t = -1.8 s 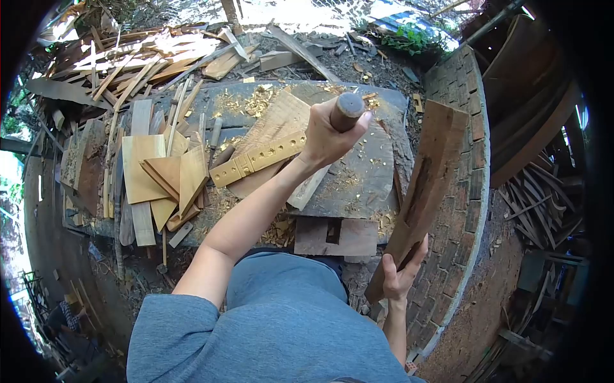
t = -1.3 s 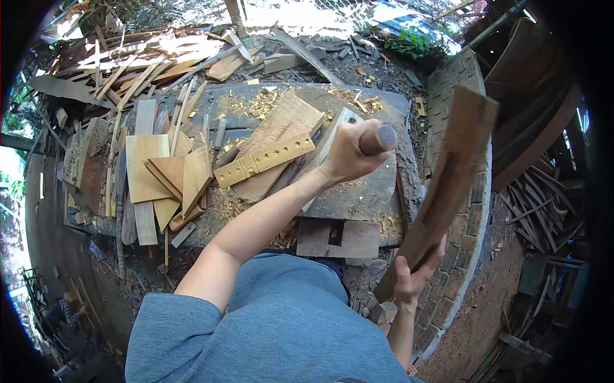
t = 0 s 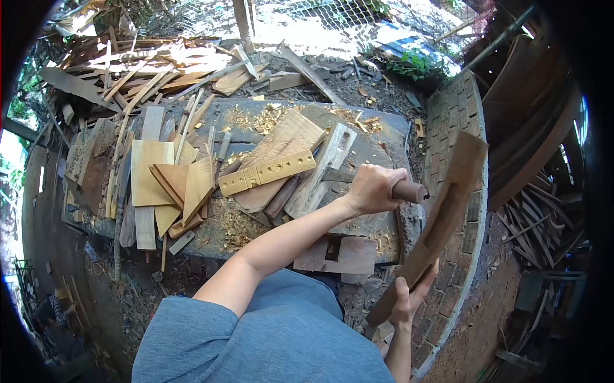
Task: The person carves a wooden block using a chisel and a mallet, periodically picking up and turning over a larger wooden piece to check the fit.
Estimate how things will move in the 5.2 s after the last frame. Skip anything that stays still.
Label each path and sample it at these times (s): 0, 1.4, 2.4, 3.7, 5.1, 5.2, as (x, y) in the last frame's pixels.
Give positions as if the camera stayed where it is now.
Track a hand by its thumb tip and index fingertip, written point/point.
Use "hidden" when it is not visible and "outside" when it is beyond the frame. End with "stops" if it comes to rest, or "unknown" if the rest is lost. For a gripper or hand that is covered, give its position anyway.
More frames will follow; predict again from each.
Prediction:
wooden-handled chisel: (384, 186) (359, 136) (373, 171) (288, 146) (339, 182) (338, 191)
long brown slotted wooden beam (mallet): (438, 230) (478, 230) (477, 234) (396, 235) (398, 189) (365, 188)
left hand: (402, 196)/(401, 184) (379, 140)/(375, 137) (399, 181)/(395, 167) (273, 115)/(278, 106) (347, 195)/(343, 169) (350, 198)/(357, 169)
right hand: (397, 278)/(432, 251) (415, 268)/(450, 243) (409, 277)/(449, 250) (374, 275)/(405, 250) (370, 277)/(433, 228) (375, 272)/(403, 217)

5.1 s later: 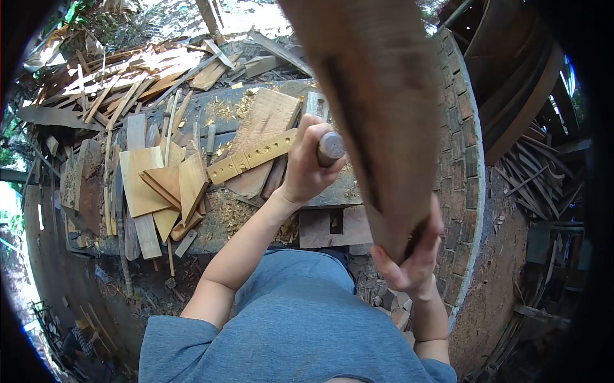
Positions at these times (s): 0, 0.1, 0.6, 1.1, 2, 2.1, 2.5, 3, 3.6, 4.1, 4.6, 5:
wooden-handled chisel: (328, 150) (329, 159) (286, 138) (263, 139) (289, 151) (294, 150) (302, 138) (375, 142) (385, 145) (389, 158) (379, 166) (379, 166)
long brown slotted wooden beam (mallet): (389, 144) (355, 151) (375, 154) (301, 157) (363, 185) (370, 185) (383, 191) (393, 198) (471, 196) (465, 185) (488, 190) (504, 195)
left hand: (339, 162)/(330, 136) (342, 165)/(344, 133) (306, 136)/(290, 122) (293, 135)/(275, 112) (284, 125)/(280, 129) (299, 130)/(292, 133) (289, 98)/(280, 99) (402, 161)/(379, 137) (406, 149)/(391, 132) (411, 159)/(409, 141) (414, 168)/(414, 151) (408, 170)/(407, 152)
right hand: (376, 241)/(432, 178) (380, 236)/(400, 175) (370, 240)/(409, 164) (342, 214)/(337, 132) (363, 228)/(386, 184) (369, 227)/(392, 186) (377, 233)/(399, 196) (385, 238)/(409, 203) (435, 241)/(473, 211) (438, 234)/(469, 197) (438, 245)/(464, 209) (442, 252)/(480, 218)

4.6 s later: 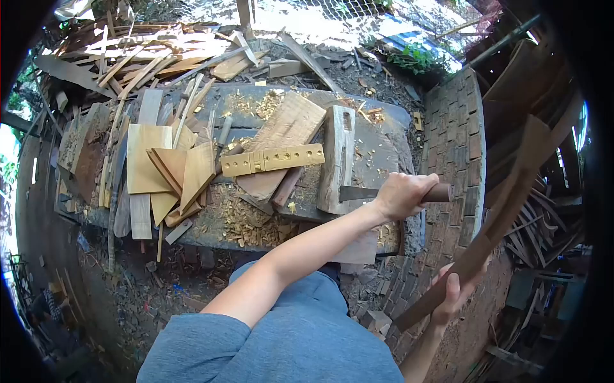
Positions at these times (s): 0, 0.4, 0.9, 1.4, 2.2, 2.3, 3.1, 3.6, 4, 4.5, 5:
wooden-handled chisel: (395, 193) (395, 193) (387, 197) (373, 146) (347, 163) (350, 169) (384, 189) (384, 198) (377, 200) (319, 155) (284, 161)
long brown slotted wooden beam (mallet): (491, 233) (506, 239) (460, 238) (449, 238) (419, 229) (417, 229) (424, 214) (494, 236) (429, 220) (421, 227) (417, 229)
left hand: (427, 200)/(431, 185) (421, 201)/(424, 184) (414, 204)/(413, 190) (396, 152)/(387, 152) (371, 166)/(363, 170) (375, 170)/(365, 173) (396, 197)/(396, 180) (407, 203)/(405, 191) (405, 209)/(406, 198) (304, 115)/(324, 116) (286, 124)/(278, 129)
right hand: (439, 276)/(466, 247) (442, 284)/(479, 257) (435, 277)/(466, 248) (425, 271)/(446, 247) (396, 272)/(426, 243) (394, 271)/(425, 243) (402, 280)/(436, 239) (420, 285)/(464, 255) (407, 275)/(441, 240) (398, 273)/(430, 242) (393, 269)/(428, 240)

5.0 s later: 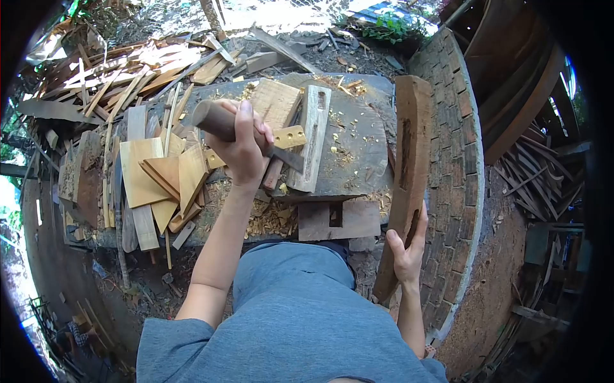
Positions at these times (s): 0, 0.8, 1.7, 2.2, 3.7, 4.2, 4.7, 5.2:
wooden-handled chisel: (251, 138) (276, 140) (269, 145) hidden (359, 145) (367, 172) (369, 170) (363, 170)
long brown slotted wooden beam (mallet): (409, 187) (397, 191) (325, 128) (280, 159) (390, 178) (401, 169) (415, 167) (483, 178)
left hand: (246, 103)/(240, 110) (294, 124)/(286, 128) (284, 132)/(275, 134) (293, 146)/(281, 131) (391, 160)/(372, 149) (394, 183)/(392, 170) (391, 182)/(388, 165) (397, 180)/(393, 169)
right hand: (391, 232)/(423, 197) (382, 234)/(413, 199) (357, 233)/(392, 130) (339, 237)/(330, 147) (382, 218)/(407, 181) (387, 217)/(415, 184) (399, 211)/(431, 176) (429, 247)/(454, 212)

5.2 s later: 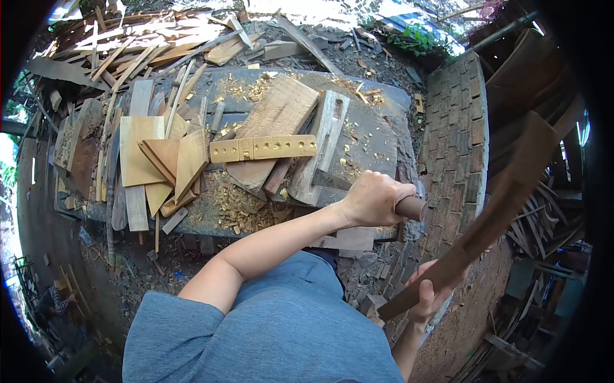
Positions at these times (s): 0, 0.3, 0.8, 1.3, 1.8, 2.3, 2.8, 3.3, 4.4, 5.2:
wooden-handled chisel: (372, 195) (370, 196) (320, 101) (233, 138) (292, 160) (338, 132) (317, 131) (286, 143) hidden (292, 145)
long brown slotted wooden beam (mallet): (487, 227) (485, 234) (429, 219) (412, 207) (413, 212) (414, 216) (410, 229) (403, 229) (370, 197) (373, 197)
pale grey mortised wooden block: (320, 148) (320, 148) (320, 148) (320, 148) (327, 146) (353, 166) (344, 162) stops
yellow wooden strip with holes: (263, 148) (263, 148) (263, 148) (277, 115) (264, 127) stops
left hand: (404, 212)/(402, 200) (401, 215)/(398, 203) (359, 113)/(352, 108) (271, 138)/(262, 118) (335, 154)/(318, 125) (364, 144)/(344, 130) (329, 90)/(317, 90) (267, 93)/(265, 109) (331, 151)/(318, 128) (289, 104)/(271, 104)
right hand: (421, 284)/(451, 251) (416, 281)/(444, 252) (404, 251)/(435, 228) (388, 245)/(422, 218) (388, 249)/(422, 225) (391, 252)/(425, 228) (384, 262)/(419, 240) (378, 264)/(414, 241) (377, 269)/(420, 191) (364, 219)/(391, 186)

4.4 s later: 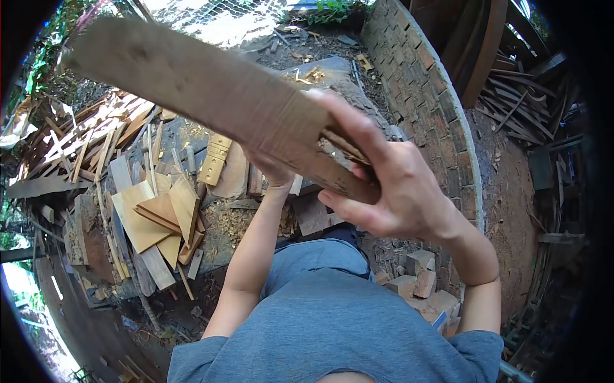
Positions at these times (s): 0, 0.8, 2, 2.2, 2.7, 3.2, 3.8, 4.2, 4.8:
wooden-handled chisel: hidden (245, 143) (262, 103) (252, 102) (265, 108) (261, 105) (241, 129) (240, 127) (264, 99)
long brown slotted wooden beam (mallet): (283, 129) (341, 152) (324, 145) (332, 141) (288, 64) (305, 98) (321, 133) stops
left hand: (274, 129)/(259, 119) (225, 112)/(213, 120) (274, 84)/(259, 89) (266, 82)/(249, 88) (285, 95)/(264, 97) (281, 92)/(260, 89) (212, 100)/(212, 109) (203, 103)/(205, 113) (275, 79)/(256, 87)
right hand: (339, 191)/(317, 100) (343, 174)/(351, 134) (332, 175)/(340, 139) (332, 162)/(342, 123) (333, 122)/(318, 33) (335, 143)/(327, 79) (326, 155)/(334, 120) stops

